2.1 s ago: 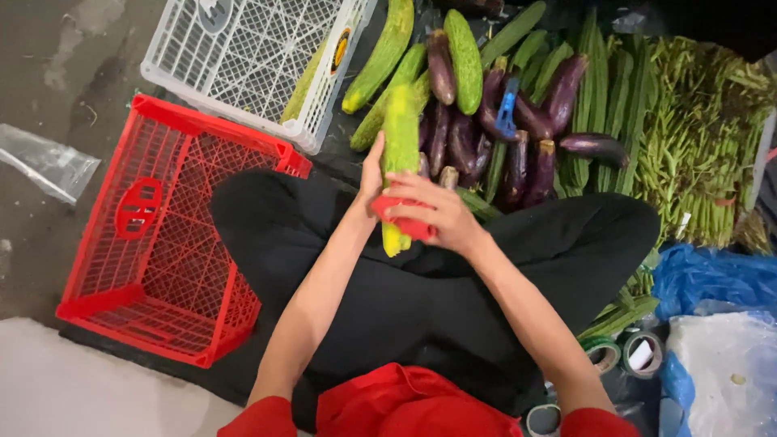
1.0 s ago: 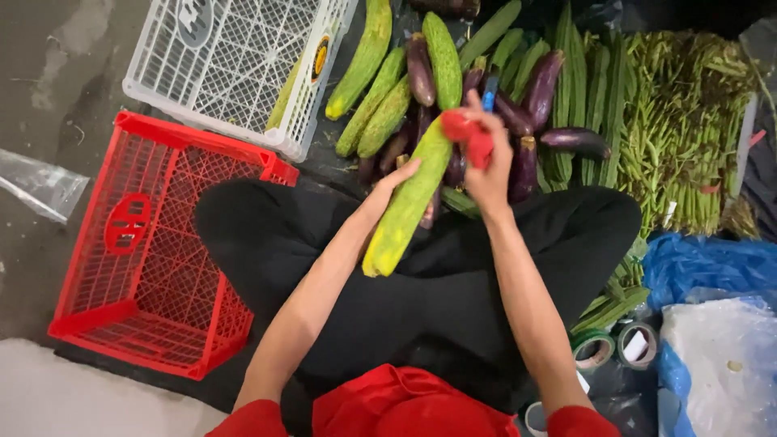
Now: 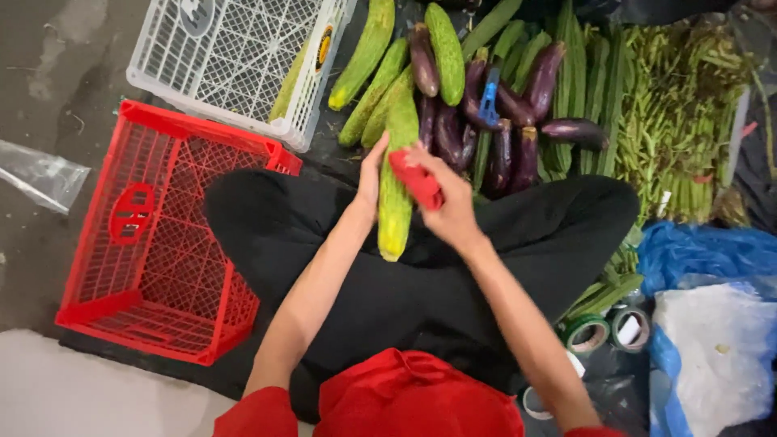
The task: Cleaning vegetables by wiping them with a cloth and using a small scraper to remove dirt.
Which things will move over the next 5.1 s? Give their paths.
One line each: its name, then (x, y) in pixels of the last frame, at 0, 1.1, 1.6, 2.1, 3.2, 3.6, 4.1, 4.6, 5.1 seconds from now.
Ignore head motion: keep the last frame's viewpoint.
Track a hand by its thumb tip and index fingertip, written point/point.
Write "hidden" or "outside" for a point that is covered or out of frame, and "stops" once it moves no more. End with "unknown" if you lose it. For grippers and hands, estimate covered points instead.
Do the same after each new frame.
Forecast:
large yellow-green cucumber: (398, 174) (413, 179) (417, 190) (429, 196) (401, 170) (407, 183) (407, 181) (394, 179) (379, 170)
red cloth: (416, 180) (409, 224) (451, 156) (474, 127) (411, 216) (448, 165) (449, 175) (437, 188) (412, 218)
left hand: (385, 136)/(406, 140) (408, 137)/(420, 138) (419, 144)/(440, 147) (433, 162)/(440, 144) (390, 135)/(411, 139) (403, 143)/(428, 153) (396, 142)/(439, 131) (369, 136)/(433, 114) (355, 128)/(417, 104)
right hand: (403, 183)/(408, 159) (414, 235)/(399, 206) (453, 159)/(444, 136) (489, 140)/(471, 99) (422, 230)/(403, 191) (445, 161)/(447, 138) (446, 169)/(446, 150) (439, 176)/(433, 161) (402, 222)/(407, 196)

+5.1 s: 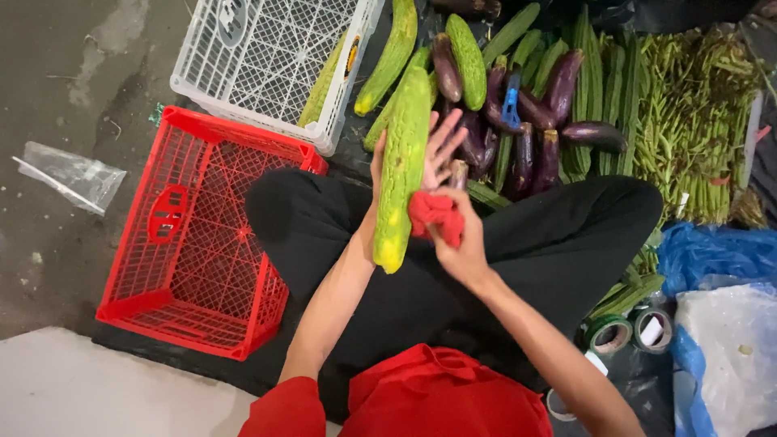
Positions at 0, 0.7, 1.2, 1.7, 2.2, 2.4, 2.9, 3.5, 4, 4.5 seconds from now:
large yellow-green cucumber: (402, 170) (395, 169) (413, 173) (433, 191) (431, 183) (415, 177) (421, 171) (456, 178) (435, 190) (441, 190)
red cloth: (436, 216) (432, 216) (429, 185) (483, 120) (463, 168) (435, 205) (439, 218) (499, 209) (511, 192) (512, 123)
left hand: (380, 130)/(440, 106) (368, 128)/(419, 102) (392, 134)/(426, 139) (429, 155)/(457, 158) (421, 152)/(444, 151) (396, 140)/(429, 146) (399, 139)/(434, 140) (423, 135)/(447, 128) (418, 145)/(460, 165) (432, 160)/(459, 169)
right hand: (425, 220)/(431, 195) (420, 217)/(423, 194) (430, 199)/(406, 172) (485, 141)/(472, 91) (466, 190)/(440, 146) (433, 220)/(412, 187) (414, 240)/(431, 197) (448, 230)/(500, 183) (461, 210)/(513, 172) (479, 123)/(516, 112)

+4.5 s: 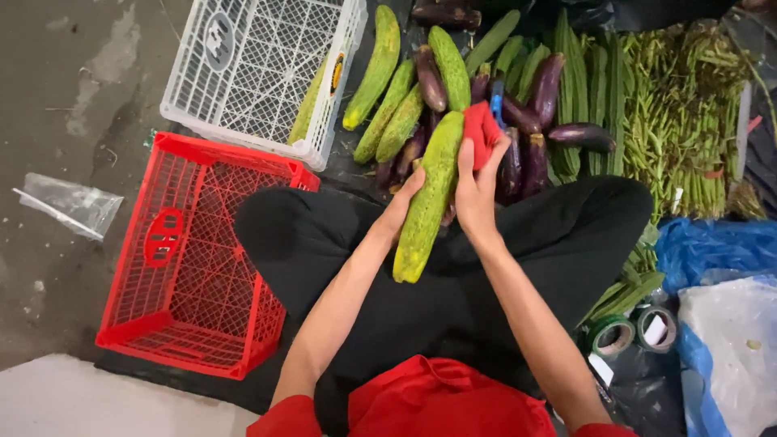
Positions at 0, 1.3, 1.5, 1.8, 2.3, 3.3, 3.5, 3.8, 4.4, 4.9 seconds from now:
large yellow-green cucumber: (430, 197) (378, 170) (385, 161) (414, 170) (425, 172) (428, 175) (424, 174) (428, 172) stops
red cloth: (482, 132) (462, 198) stops
small blue scraper knife: (497, 102) (497, 102) (497, 102) (497, 102) (488, 114) (505, 147) (499, 160) (467, 168) (519, 131) (494, 161)
left hand: (420, 168)/(448, 176) (350, 143)/(381, 131) (386, 157)/(379, 117) (445, 190)/(422, 147) (461, 195)/(440, 151) (460, 193)/(440, 154) (458, 188)/(437, 152) (457, 189)/(443, 155) stops
right hand: (461, 131)/(498, 119) (468, 183)/(475, 178) (511, 138)/(517, 127) (471, 157)/(483, 126) (488, 148)/(493, 137) (490, 172)/(489, 155) (487, 167)/(477, 148) (449, 192)/(467, 159) (525, 140)/(539, 137) (476, 189)/(496, 153)

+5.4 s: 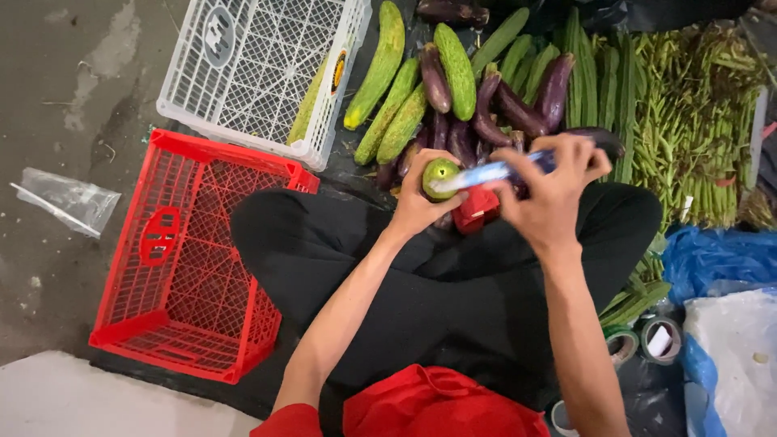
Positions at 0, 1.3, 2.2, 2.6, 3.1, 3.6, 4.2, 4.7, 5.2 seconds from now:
small blue scraper knife: (492, 172) (484, 196) (498, 197) (502, 199) (510, 184) (500, 186) (555, 154) (500, 188) (506, 166)
left hand: (470, 191)/(457, 162) (476, 195)/(460, 158) (475, 197)/(462, 159) (477, 197)/(465, 162) (478, 194)/(465, 156) (476, 191)/(463, 156) (469, 199)/(468, 167) (454, 193)/(443, 153) (461, 194)/(446, 172)
right hand: (476, 181)/(498, 155) (470, 209)/(498, 182) (482, 200)/(506, 183) (487, 205)/(513, 181) (498, 189)/(526, 169) (483, 188)/(516, 171) (547, 160)/(581, 157) (488, 197)/(517, 175) (495, 168)/(518, 155)

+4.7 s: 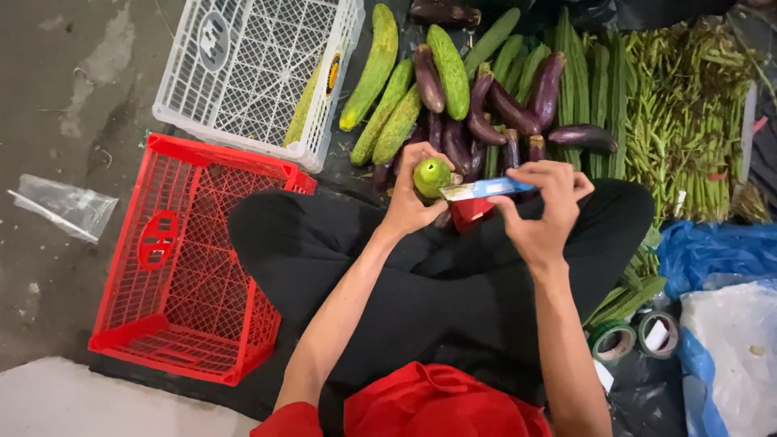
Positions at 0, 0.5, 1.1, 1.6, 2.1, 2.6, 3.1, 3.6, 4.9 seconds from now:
large yellow-green cucumber: (432, 177) (427, 187) (430, 189) (432, 199) (443, 182) (426, 178) (423, 179) (429, 188) (424, 188)
small blue scraper knife: (492, 187) (497, 166) (522, 149) (481, 159) (465, 184) (454, 183) (500, 160) (469, 163) (508, 131)
left hand: (448, 194)/(436, 154) (455, 194)/(439, 173) (455, 200)/(443, 178) (455, 214)/(448, 187) (467, 205)/(465, 168) (455, 191)/(442, 165) (451, 190)/(441, 170) (450, 201)/(447, 182) (414, 161)/(437, 164)
right hand: (480, 196)/(509, 175) (487, 168)/(509, 155) (505, 155)/(541, 146) (471, 169)/(490, 151) (459, 193)/(481, 170) (449, 186)/(470, 167) (489, 167)/(515, 158) (465, 157)/(484, 151) (509, 153)/(514, 133)

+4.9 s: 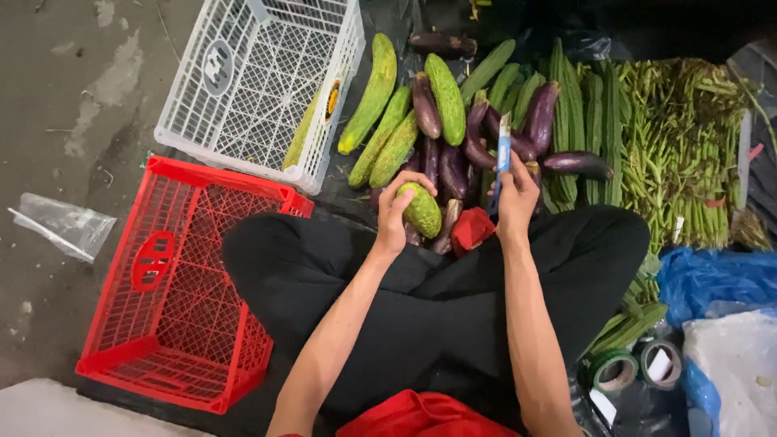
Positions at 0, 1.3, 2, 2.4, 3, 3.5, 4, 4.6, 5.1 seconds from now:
large yellow-green cucumber: (420, 210) (429, 181) (437, 220) (438, 230) (419, 245) (431, 265) (449, 294) (471, 308) (423, 333)
red cloth: (472, 229) (468, 213) (405, 291) (403, 310) (430, 300) (430, 293) (515, 337) (548, 359) (486, 381)
small blue scraper knife: (504, 152) (494, 191) stops
white plastic crate: (261, 90) (261, 90) (261, 90) (261, 90) (261, 90) (261, 90) (261, 90) (281, 74) (284, 93)
left hand: (409, 184)/(433, 186) (446, 212)/(411, 172) (457, 241)/(451, 192) (452, 241)/(442, 198) (443, 237)/(424, 210) (433, 257)/(439, 245) (295, 198)/(282, 142) (335, 150)/(302, 156) (343, 143)/(339, 120)
right hand: (505, 172)/(509, 153) (496, 211)/(488, 182) (409, 292)/(438, 257) (391, 312)/(413, 287) (402, 309)/(410, 312) (395, 302)/(421, 273) (427, 310)/(509, 314) (451, 330)/(535, 335) (405, 359)/(483, 359)

